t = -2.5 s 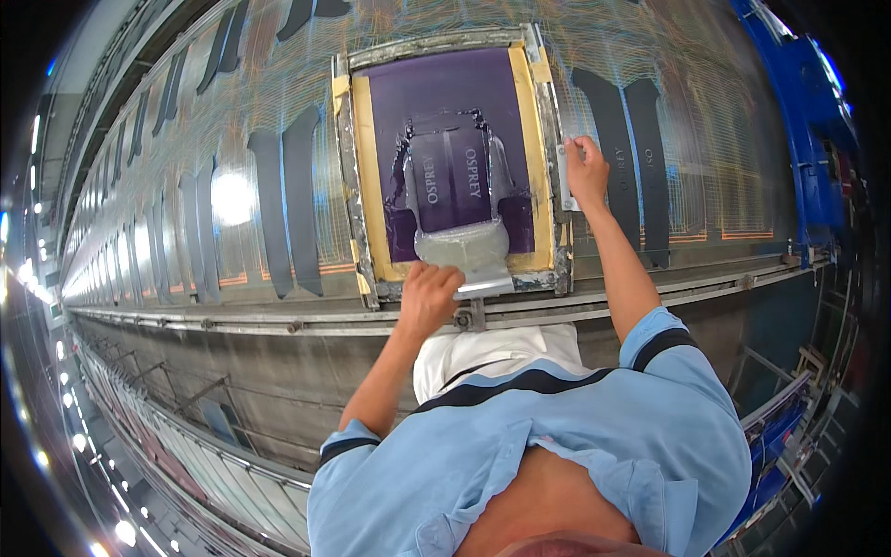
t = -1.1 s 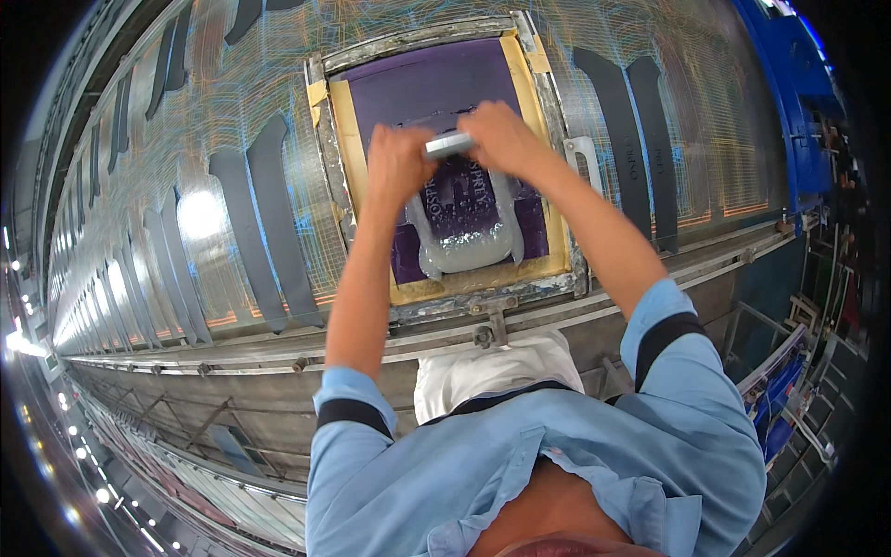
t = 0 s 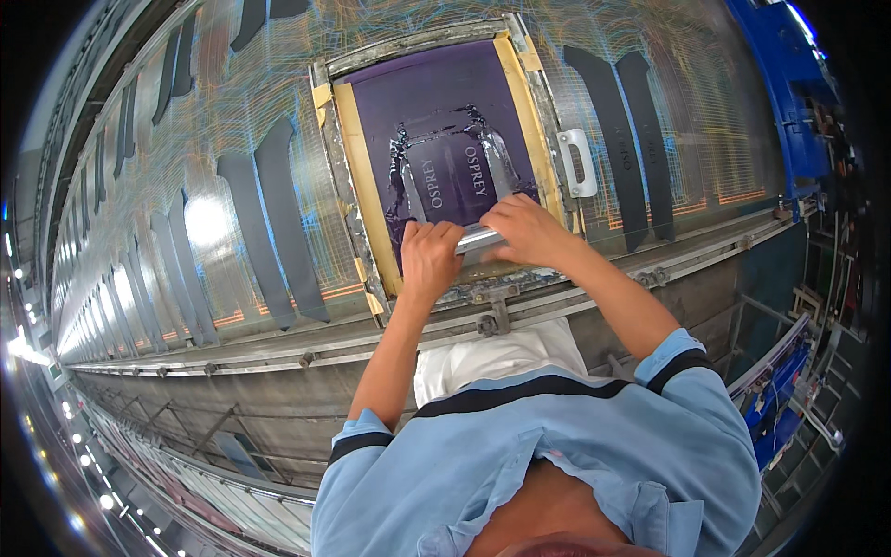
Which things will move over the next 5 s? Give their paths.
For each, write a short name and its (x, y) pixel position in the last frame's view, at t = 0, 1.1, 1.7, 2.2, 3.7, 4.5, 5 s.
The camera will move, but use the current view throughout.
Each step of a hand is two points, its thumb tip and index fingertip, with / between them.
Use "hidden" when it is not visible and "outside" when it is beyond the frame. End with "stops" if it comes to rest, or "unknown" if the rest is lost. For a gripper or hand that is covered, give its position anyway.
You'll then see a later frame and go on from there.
metal printing frame with purple screen: (445, 160) (286, 198) (283, 212) (283, 212) (283, 212) (195, 253) (211, 249)
metal-handled squeegee: (473, 241) (302, 311) (264, 210) (298, 283) (303, 293) (207, 314) (211, 315)
left hand: (456, 249)/(460, 235) (290, 320)/(288, 310) (265, 224)/(259, 217) (288, 290)/(286, 282) (287, 297)/(286, 284) (205, 321)/(199, 314) (207, 320)/(202, 314)
right hand: (492, 242)/(490, 218) (359, 155)/(374, 155) (265, 215)/(272, 195) (318, 281)/(311, 274) (299, 280)/(310, 256) (233, 226)/(244, 224) (245, 221)/(257, 217)

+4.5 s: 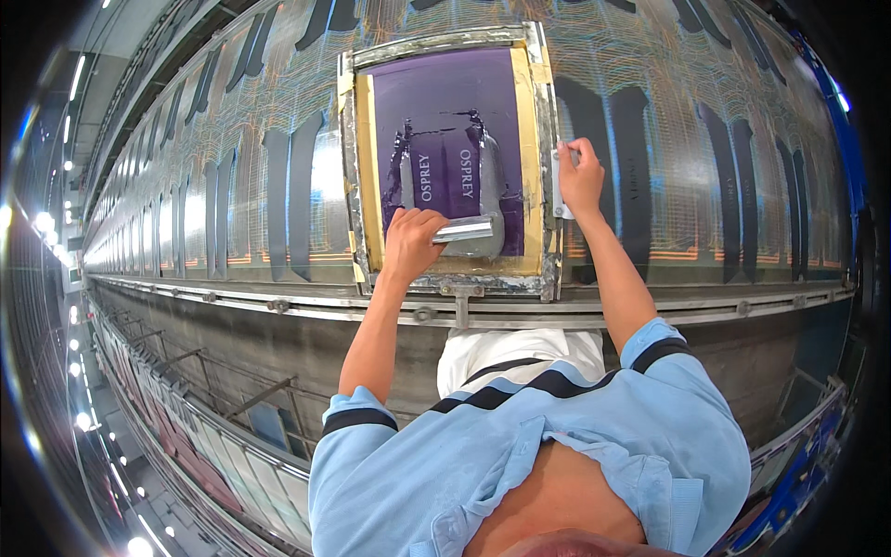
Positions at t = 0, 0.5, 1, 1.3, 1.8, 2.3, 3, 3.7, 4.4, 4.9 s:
metal-handled squeegee: (457, 231) (446, 238) (437, 134) (444, 230) (444, 210) (440, 123) (449, 236) (441, 220) (429, 279) (434, 166)
left hand: (442, 242)/(446, 227) (424, 244)/(432, 233) (426, 143)/(428, 132) (429, 233)/(433, 223) (424, 212)/(432, 204) (430, 133)/(427, 123) (430, 241)/(434, 229) (417, 231)/(432, 212) (407, 290)/(417, 270) (420, 179)/(418, 164)
right hand: (560, 145)/(567, 150) (549, 149)/(560, 153) (452, 145)/(457, 135) (463, 235)/(460, 224) (465, 214)/(462, 203) (457, 133)/(458, 124) (515, 148)/(534, 140) (552, 133)/(563, 142) (551, 140)/(560, 145) (484, 133)/(496, 126)

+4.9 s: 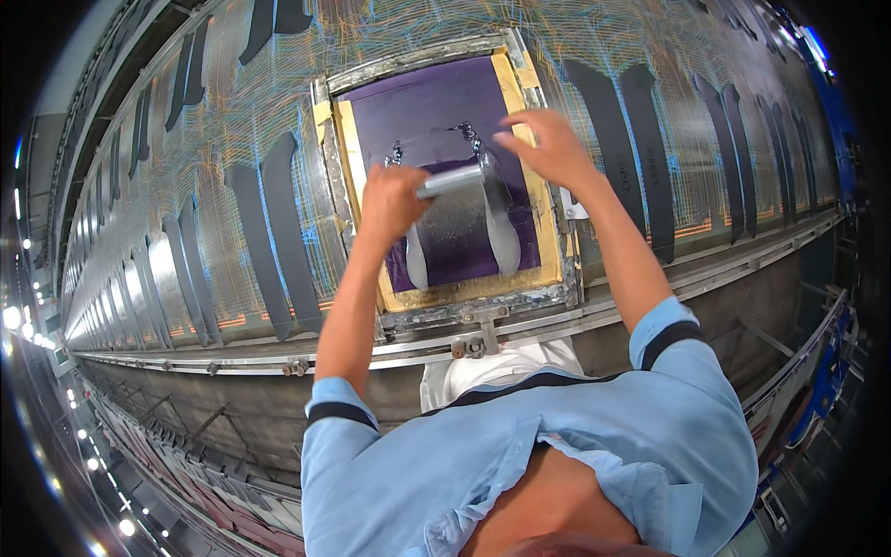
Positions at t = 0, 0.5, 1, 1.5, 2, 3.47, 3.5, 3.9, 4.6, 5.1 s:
metal printing frame with purple screen: (443, 171) (443, 171) (443, 171) (443, 171) (443, 171) (427, 165) (425, 164) (443, 163) (436, 170) (436, 170)
metal-handled squeegee: (445, 181) (472, 257) (455, 197) (441, 135) (466, 236) (450, 274) (449, 272) (458, 248) (464, 266) (439, 168)
left hand: (432, 199)/(428, 183) (454, 256)/(454, 251) (438, 208)/(440, 196) (431, 153)/(426, 140) (446, 245)/(449, 233) (433, 296)/(441, 276) (432, 293)/(439, 273) (447, 261)/(443, 250) (445, 277)/(452, 260) (429, 183)/(428, 170)
right hand: (500, 138)/(508, 127) (494, 254)/(490, 241) (480, 196)/(473, 186) (462, 144)/(462, 132) (483, 244)/(482, 228) (561, 134)/(571, 138) (559, 133)/(569, 137) (561, 135)/(571, 138) (491, 263)/(485, 251) (464, 172)/(461, 163)

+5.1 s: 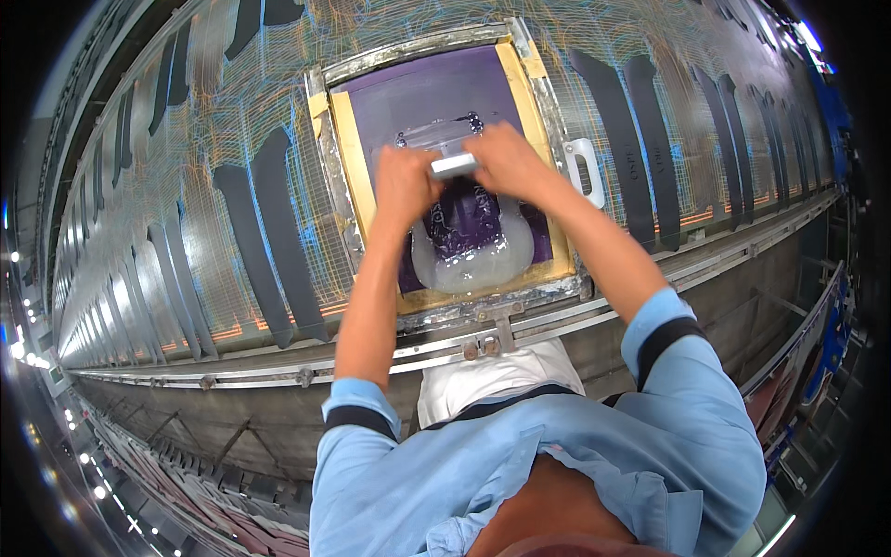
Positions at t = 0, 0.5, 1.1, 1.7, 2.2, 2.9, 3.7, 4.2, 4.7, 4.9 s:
metal-handled squeegee: (452, 164) (488, 289) (452, 143) (480, 246) (445, 119) (478, 243) (450, 143) (488, 277) (407, 247) (467, 253)
left hand: (442, 179)/(442, 166) (463, 305)/(472, 284) (439, 158)/(435, 143) (460, 257)/(467, 240) (435, 136)/(429, 124) (453, 260)/(461, 241) (435, 162)/(438, 144) (465, 294)/(472, 272) (420, 263)/(405, 273) (461, 264)/(453, 254)
right hand: (476, 168)/(474, 159) (509, 295)/(502, 274) (480, 149)/(476, 137) (505, 243)/(497, 230) (471, 128)/(469, 117) (497, 218)/(501, 188) (579, 130)/(585, 138) (578, 121)/(583, 127) (579, 118)/(583, 123) (570, 127)/(576, 130)

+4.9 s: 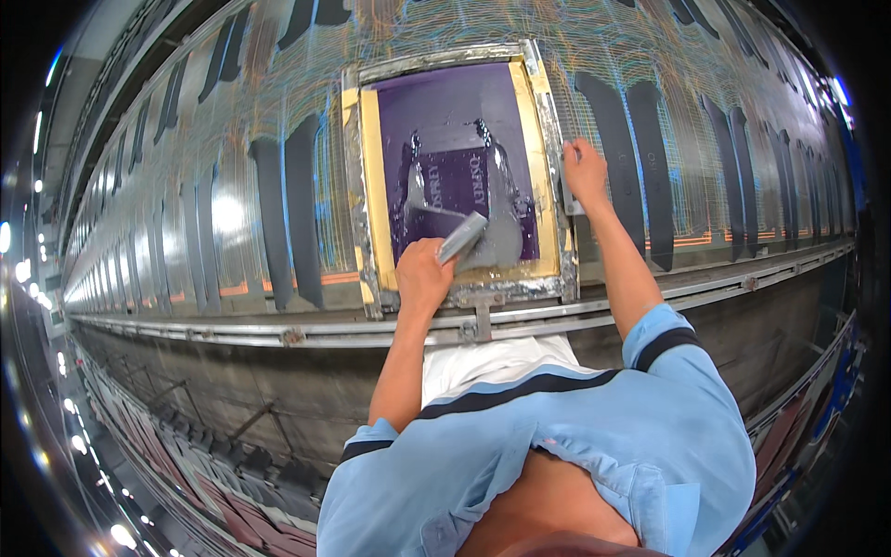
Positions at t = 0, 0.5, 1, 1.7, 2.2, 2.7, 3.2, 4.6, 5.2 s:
metal printing frame with purple screen: (457, 170) (451, 167) (451, 167) (451, 167) (451, 167) (456, 175) (451, 163) (432, 161) (432, 170)
metal-handled squeegee: (457, 242) (450, 143) (450, 144) (459, 162) (456, 144) (464, 252) (459, 235) (437, 244) (430, 139)
left hand: (451, 252)/(444, 242) (440, 152)/(441, 141) (434, 155)/(436, 141) (441, 172)/(443, 162) (443, 158)/(441, 153) (443, 269)/(449, 251) (439, 248)/(446, 234) (423, 253)/(426, 244) (420, 152)/(419, 142)
right hand: (563, 142)/(570, 146) (468, 147)/(472, 136) (470, 152)/(473, 143) (479, 170)/(479, 157) (472, 157)/(473, 145) (566, 142)/(581, 134) (568, 143)/(574, 143) (547, 143)/(552, 144) (452, 150)/(452, 136)

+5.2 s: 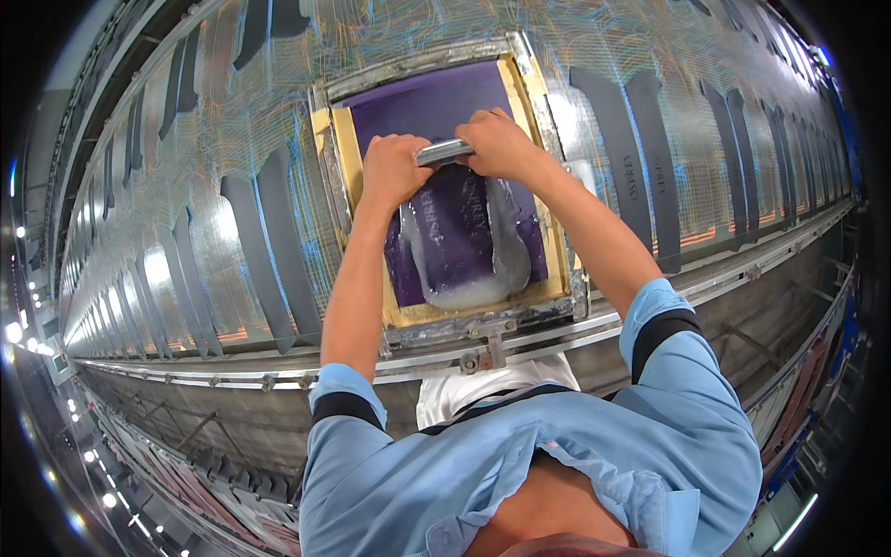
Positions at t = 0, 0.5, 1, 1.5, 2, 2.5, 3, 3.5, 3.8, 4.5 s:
metal-handled squeegee: (441, 152) (445, 159) (476, 256) (445, 149) (467, 264) (474, 283) (467, 230) (463, 290) (469, 280) (442, 171)
left hand: (432, 169)/(430, 157) (430, 177)/(429, 165) (453, 264)/(459, 254) (437, 166)/(432, 152) (450, 281)/(451, 265) (457, 299)/(462, 284) (440, 249)/(451, 231) (440, 309)/(448, 292) (451, 290)/(454, 280) (420, 181)/(422, 174)
right hand: (468, 162)/(465, 145) (472, 167)/(474, 156) (503, 258)/(499, 247) (469, 156)/(470, 144) (504, 203)/(513, 171) (571, 143)/(575, 151) (576, 139)/(583, 147) (560, 144)/(563, 152) (562, 138)/(567, 143) (465, 180)/(465, 168)

